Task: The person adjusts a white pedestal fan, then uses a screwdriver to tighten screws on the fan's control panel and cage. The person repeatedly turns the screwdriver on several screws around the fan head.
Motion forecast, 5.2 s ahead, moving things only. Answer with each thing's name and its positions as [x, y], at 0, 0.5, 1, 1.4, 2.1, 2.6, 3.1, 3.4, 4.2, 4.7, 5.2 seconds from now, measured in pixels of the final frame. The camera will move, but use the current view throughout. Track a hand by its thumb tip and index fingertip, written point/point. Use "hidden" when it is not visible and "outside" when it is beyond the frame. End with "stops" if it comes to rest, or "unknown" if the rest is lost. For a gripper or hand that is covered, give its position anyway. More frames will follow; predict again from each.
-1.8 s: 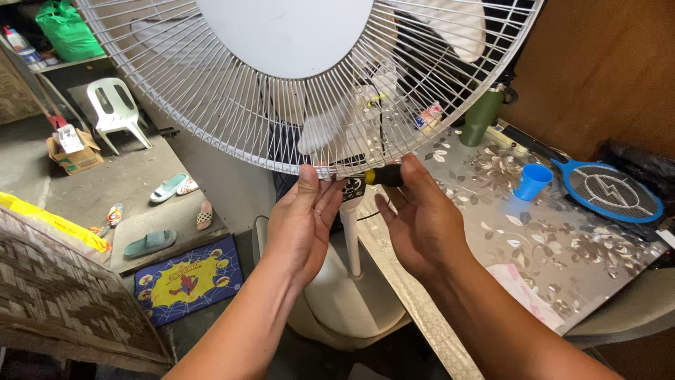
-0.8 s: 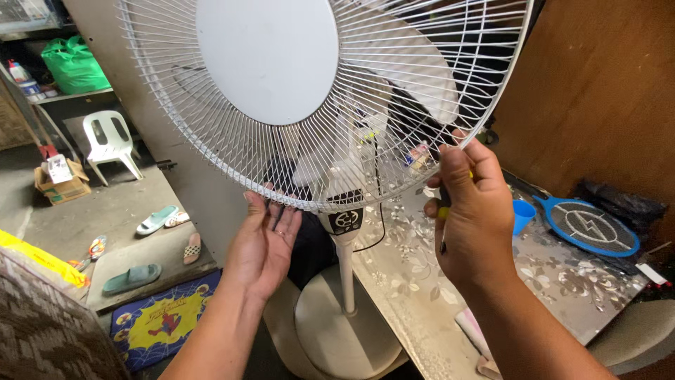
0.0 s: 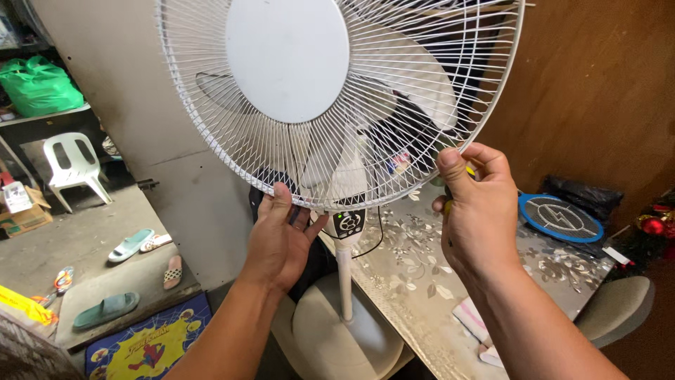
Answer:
black and yellow screwdriver: [450, 198] [445, 202] [443, 209] [442, 213] [385, 230] [374, 226] [362, 225] [365, 222] stops
white wire front fan grille: [288, 53] [292, 44] [284, 48] [280, 52] [284, 66] [285, 65] [281, 63] stops
left hand: [280, 188]/[289, 179] [274, 184]/[271, 173] [274, 182]/[260, 173] [270, 182]/[260, 176] [315, 214]/[319, 208] [321, 216]/[323, 206] [321, 213]/[325, 203] [323, 214]/[326, 204] [322, 214]/[326, 207] [323, 212]/[324, 201] [324, 211]/[326, 201]
right hand: [448, 151]/[459, 149] [445, 153]/[457, 151] [438, 167]/[450, 161] [436, 167]/[448, 164] [387, 221]/[399, 213] [361, 221]/[386, 217] [358, 224]/[365, 227] [357, 214]/[370, 241] [365, 214]/[362, 228] [352, 236]/[366, 210] [366, 236]/[374, 219]

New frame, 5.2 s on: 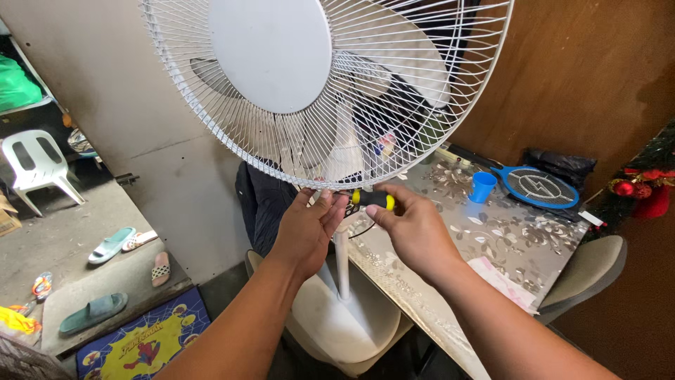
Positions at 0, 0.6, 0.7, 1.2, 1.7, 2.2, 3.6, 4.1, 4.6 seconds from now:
black and yellow screwdriver: [369, 198] [363, 196] [364, 196] [364, 198] [368, 196] [369, 194] [379, 191] [379, 189] [378, 195]
white wire front fan grille: [271, 42] [269, 40] [270, 41] [268, 43] [272, 44] [279, 44] [314, 38] stops
left hand: [326, 192]/[327, 183] [325, 194]/[325, 181] [324, 193]/[325, 182] [326, 193]/[328, 182] [328, 192]/[328, 182] [328, 194]/[329, 185] [333, 198]/[337, 190] stops
right hand: [371, 213]/[377, 197] [382, 193]/[369, 203] [375, 200]/[369, 194] [392, 201]/[387, 199] [389, 203]/[394, 187] [398, 197]/[393, 186] [406, 187]/[402, 171] [403, 186]/[400, 174] [395, 191]/[399, 178]

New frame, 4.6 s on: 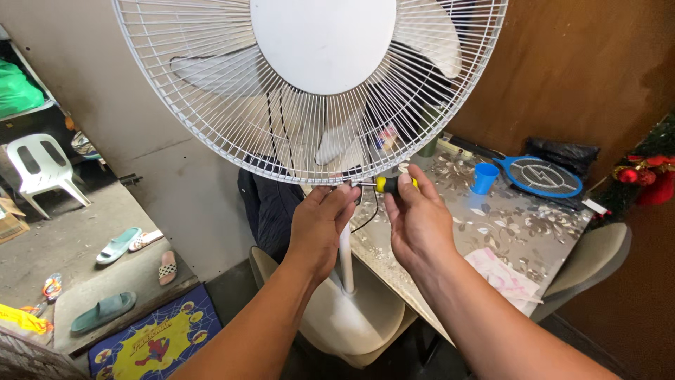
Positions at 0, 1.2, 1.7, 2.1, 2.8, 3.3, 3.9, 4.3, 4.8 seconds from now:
black and yellow screwdriver: [388, 185] [450, 186] [495, 129] [505, 137] [481, 141] [463, 147] [473, 140] [481, 136] [488, 146]
white pedestal fan: [337, 112] [336, 113] [369, 107] [376, 109] [364, 114] [352, 120] [350, 114] [350, 106] [350, 100]
white wire front fan grille: [323, 26] [303, 27] [278, 29] [287, 31] [282, 27] [332, 51] [309, 49] [286, 83] [280, 137]
left hand: [344, 189]/[348, 182] [303, 165]/[314, 161] [277, 149]/[302, 138] [285, 146]/[292, 136] [281, 146]/[278, 148] [284, 147]/[275, 148] [273, 149]/[262, 148] [256, 159]/[263, 155] [231, 168]/[276, 149]
right hand: [406, 179]/[408, 167] [468, 153]/[460, 141] [469, 103]/[477, 97] [475, 109]/[488, 109] [436, 123]/[463, 123] [436, 124]/[449, 116] [475, 87]/[479, 69] [469, 93]/[479, 73] [463, 125]/[480, 90]

